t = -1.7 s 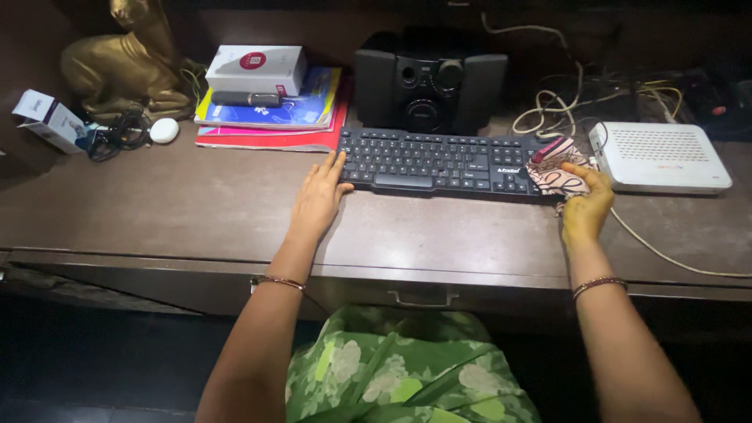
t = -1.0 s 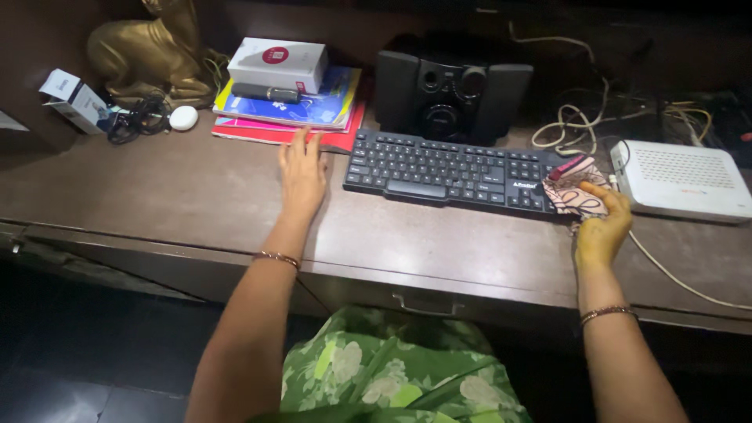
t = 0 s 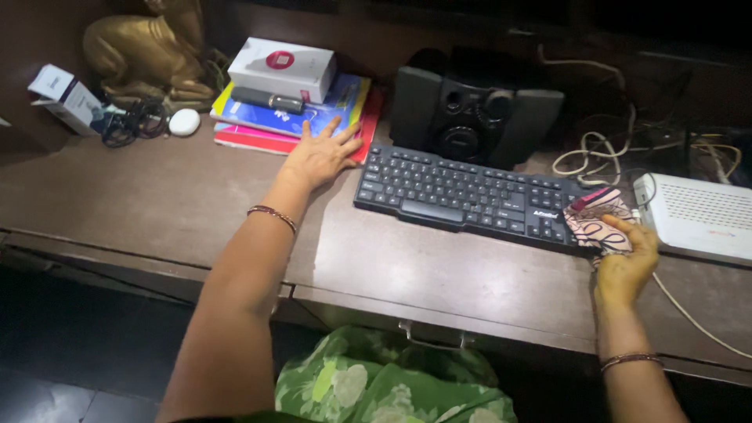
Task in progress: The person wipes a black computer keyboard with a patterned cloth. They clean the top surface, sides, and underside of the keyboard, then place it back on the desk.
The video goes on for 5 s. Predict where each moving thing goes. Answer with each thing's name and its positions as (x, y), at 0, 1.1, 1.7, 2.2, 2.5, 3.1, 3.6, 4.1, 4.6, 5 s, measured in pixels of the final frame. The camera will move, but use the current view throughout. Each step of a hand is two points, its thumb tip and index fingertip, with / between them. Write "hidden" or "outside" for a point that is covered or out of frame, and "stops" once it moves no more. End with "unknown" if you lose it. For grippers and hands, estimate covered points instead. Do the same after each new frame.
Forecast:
pink patterned cloth: (599, 221) (603, 219) (593, 214) (639, 228) (555, 209) (422, 186) (475, 194) (568, 150) (500, 172) (555, 113)
left hand: (356, 168)/(364, 140) (359, 169)/(369, 135) (387, 219)/(363, 168) (387, 216)/(377, 179) (386, 214)/(377, 178) (381, 212)/(370, 177) stops
right hand: (610, 254)/(608, 218) (612, 258)/(611, 217) (610, 252)/(600, 216) (629, 238)/(642, 218) (517, 227)/(504, 193) (410, 216)/(400, 172) (497, 206)/(478, 178) (586, 176)/(587, 142) (522, 192)/(509, 167) (575, 147)/(571, 111)

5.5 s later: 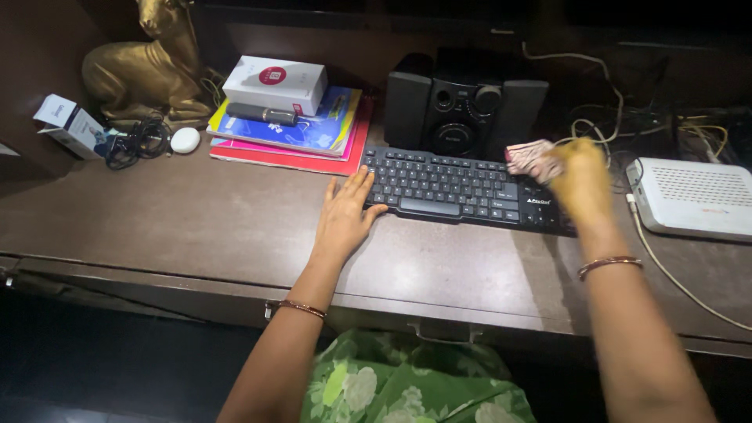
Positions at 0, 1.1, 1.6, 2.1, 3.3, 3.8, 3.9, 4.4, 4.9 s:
pink patterned cloth: (533, 160) (468, 94) (462, 82) (401, 115) (492, 66) (457, 151) (473, 150) (489, 92) (546, 90)
left hand: (385, 209)/(369, 174) (430, 131)/(378, 89) (431, 134)/(384, 94) (414, 122)/(399, 104) (425, 132)/(391, 96) (427, 129)/(393, 95) (426, 127)/(391, 95) stops
right hand: (551, 175)/(545, 152) (491, 124)/(472, 89) (483, 106)/(472, 74) (424, 138)/(404, 113) (512, 107)/(504, 62) (476, 175)/(461, 149) (498, 175)/(479, 145) (496, 126)/(488, 96) (557, 114)/(554, 91)

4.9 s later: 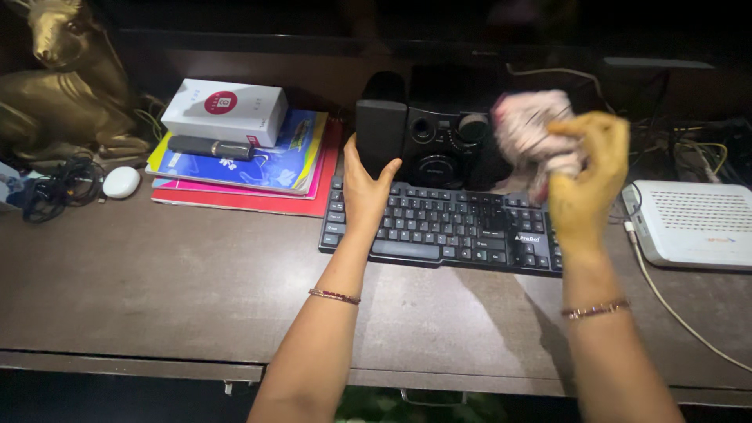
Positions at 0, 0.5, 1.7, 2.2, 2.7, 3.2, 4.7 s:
pink patterned cloth: (535, 135) (484, 190) (377, 121) (403, 199) (412, 187) (441, 156) (384, 127)
left hand: (399, 162)/(358, 133) (401, 162)/(361, 131) (339, 152)/(349, 131) stops
right hand: (548, 162)/(545, 137) (509, 208)/(490, 187) (402, 151)/(386, 118) (428, 210)/(411, 188) (437, 206)/(415, 185) (457, 180)/(450, 151) (413, 149)/(390, 107)

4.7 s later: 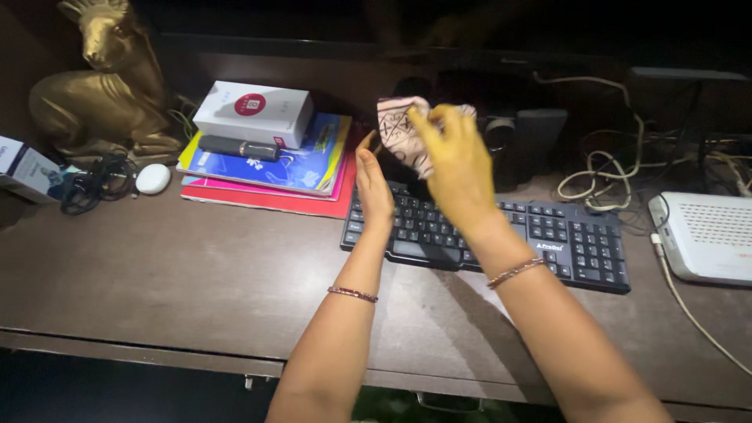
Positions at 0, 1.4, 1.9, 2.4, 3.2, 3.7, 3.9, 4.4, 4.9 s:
pink patterned cloth: (407, 132) (496, 204) (485, 122) (482, 126) (480, 100) (453, 104) (506, 99) (416, 111) (434, 99)
left hand: (363, 150)/(374, 132) (367, 151)/(377, 135) (374, 149)/(381, 136) (372, 147)/(380, 135) (400, 151)/(382, 136) stops
right hand: (434, 153)/(413, 112) (528, 230)/(499, 203) (518, 151)/(493, 109) (520, 144)/(491, 117) (514, 100)/(508, 90) (488, 110)/(471, 85) (533, 107)/(531, 90) (452, 112)/(429, 93) (465, 110)/(444, 91)

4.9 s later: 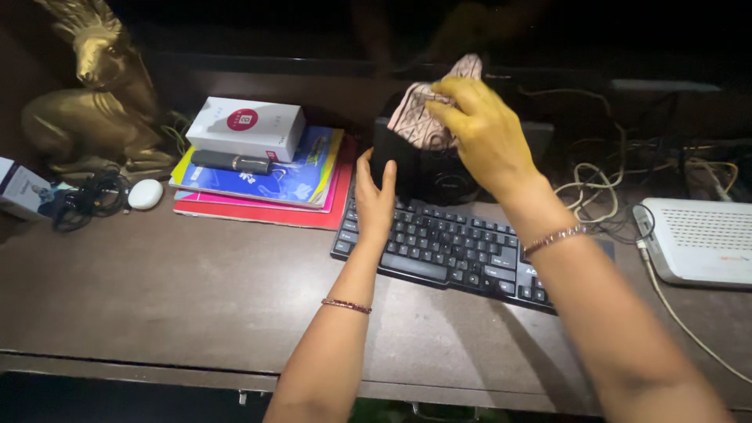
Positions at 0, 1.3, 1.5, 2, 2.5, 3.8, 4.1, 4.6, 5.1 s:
black computer keyboard: (470, 250) (469, 259) (458, 263) (484, 274) stops
pink patterned cloth: (425, 114) (427, 252) (487, 277) (520, 265) (398, 260) (505, 278) (541, 264) (504, 273) (489, 280)
left hand: (391, 163)/(374, 150) (383, 166)/(370, 151) (369, 173)/(356, 158) (381, 271)/(357, 234) (391, 295)/(349, 245) stops
right hand: (455, 124)/(434, 106) (449, 269)/(429, 250) (511, 301)/(501, 277) (522, 289)/(521, 254) (427, 276)/(403, 249) (517, 286)/(502, 268) (568, 281)/(539, 244) (531, 286)/(495, 265) (501, 291)/(472, 275)

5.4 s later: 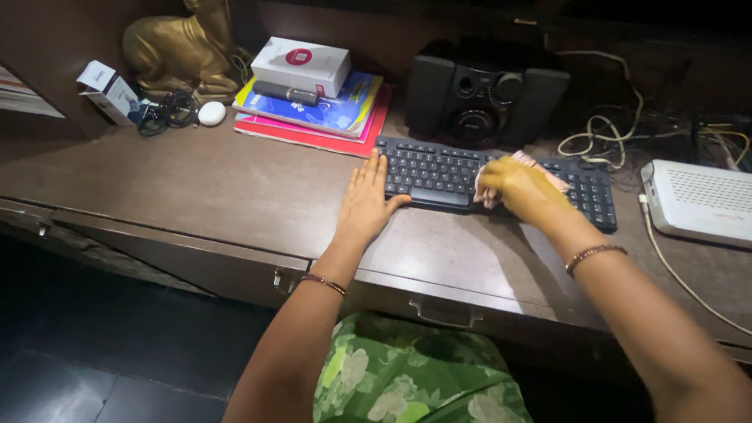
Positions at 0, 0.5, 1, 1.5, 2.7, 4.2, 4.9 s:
pink patterned cloth: (503, 180) (492, 187) (498, 183) (509, 179) (487, 180) (504, 191) (465, 190)
right hand: (492, 199)/(479, 200) (494, 198)/(480, 200) (487, 192)/(479, 191) (510, 185)/(492, 182) (485, 187)/(471, 181) (497, 199)/(483, 184) (458, 204)/(439, 196)

